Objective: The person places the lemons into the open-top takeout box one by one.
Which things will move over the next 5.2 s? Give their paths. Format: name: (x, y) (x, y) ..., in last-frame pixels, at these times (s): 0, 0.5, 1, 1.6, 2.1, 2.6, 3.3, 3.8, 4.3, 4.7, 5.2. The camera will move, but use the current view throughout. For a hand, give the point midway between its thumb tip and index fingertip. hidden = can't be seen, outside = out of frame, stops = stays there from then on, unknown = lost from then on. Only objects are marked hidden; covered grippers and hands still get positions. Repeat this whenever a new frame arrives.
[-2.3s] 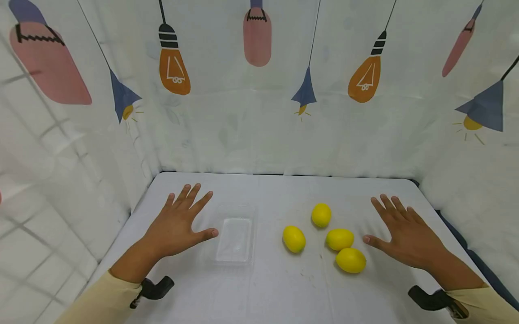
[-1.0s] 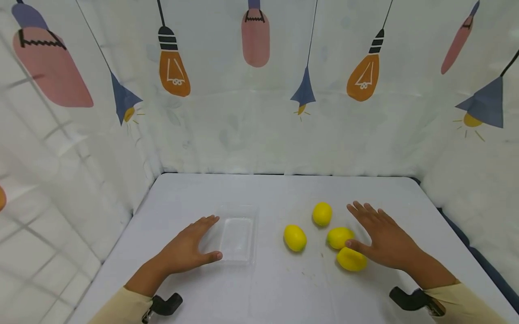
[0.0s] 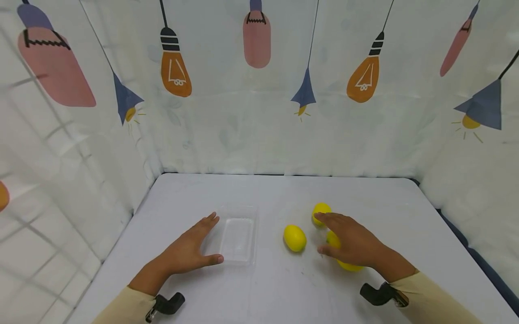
yellow lemon: (294, 238) (294, 238) (294, 238) (294, 238) (295, 239) (294, 239) (283, 234) (271, 231) (257, 232) (249, 233) (241, 235)
right hand: (310, 235) (296, 239) (291, 241) (287, 241) (285, 241) (284, 243) (273, 236) (260, 233) (246, 234) (237, 235) (228, 236)

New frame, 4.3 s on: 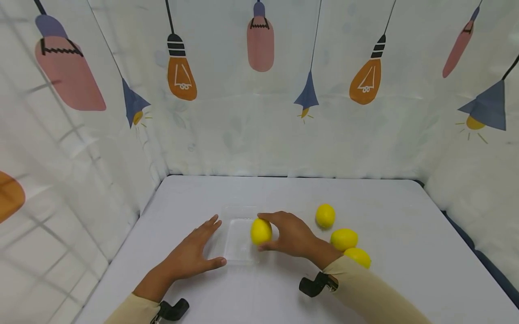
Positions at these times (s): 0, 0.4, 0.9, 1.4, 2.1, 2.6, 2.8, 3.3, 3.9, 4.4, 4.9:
yellow lemon: (261, 232) (253, 233) (245, 235) (239, 237) (234, 239) (231, 241) (231, 242) stops
right hand: (250, 234) (241, 235) (233, 236) (226, 238) (220, 242) (219, 243) (219, 244) (219, 245) (220, 244) (232, 236) (251, 230)

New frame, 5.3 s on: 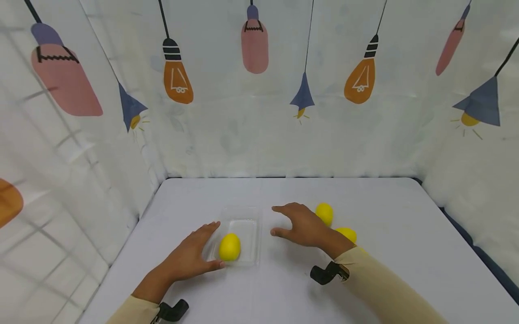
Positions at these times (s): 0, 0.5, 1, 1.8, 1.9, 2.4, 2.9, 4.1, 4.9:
yellow lemon: (324, 214) (324, 214) (324, 214) (324, 214) (324, 214) (322, 215) (321, 214) (311, 216) (292, 219)
right hand: (264, 223) (280, 216) (298, 212) (315, 210) (316, 210) (315, 214) (315, 215) (303, 216) (284, 220)

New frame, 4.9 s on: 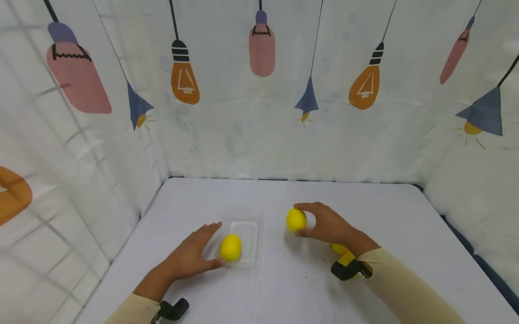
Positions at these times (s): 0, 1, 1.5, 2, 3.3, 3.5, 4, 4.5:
yellow lemon: (296, 221) (276, 228) (264, 231) (255, 236) (248, 244) stops
right hand: (287, 222) (266, 230) (254, 234) (244, 237) (238, 242) (237, 242) (237, 244) (242, 248)

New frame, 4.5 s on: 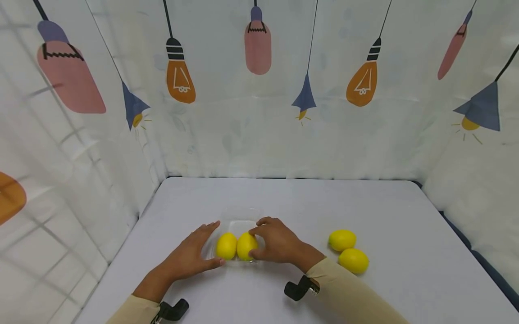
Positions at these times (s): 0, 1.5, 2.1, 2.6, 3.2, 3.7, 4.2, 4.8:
yellow lemon: (342, 240) (342, 240) (342, 240) (342, 240) (342, 240) (342, 240) (337, 240) (326, 241)
right hand: (240, 247) (265, 238) (289, 233) (306, 233) (325, 233) (332, 237) (331, 237) (317, 236)

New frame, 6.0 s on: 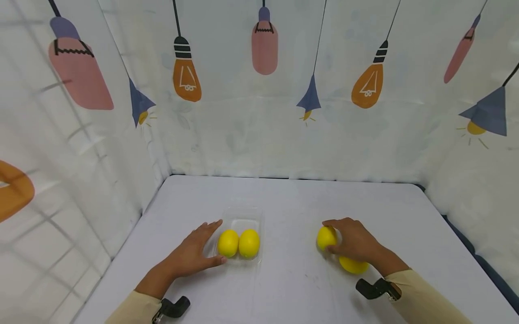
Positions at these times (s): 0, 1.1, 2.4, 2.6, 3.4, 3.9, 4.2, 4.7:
yellow lemon: (327, 238) (298, 224) (268, 216) (264, 216) (250, 216) (243, 217) (239, 219) (238, 224)
right hand: (318, 239) (289, 224) (259, 215) (255, 215) (241, 217) (235, 217) (232, 218) (233, 222)

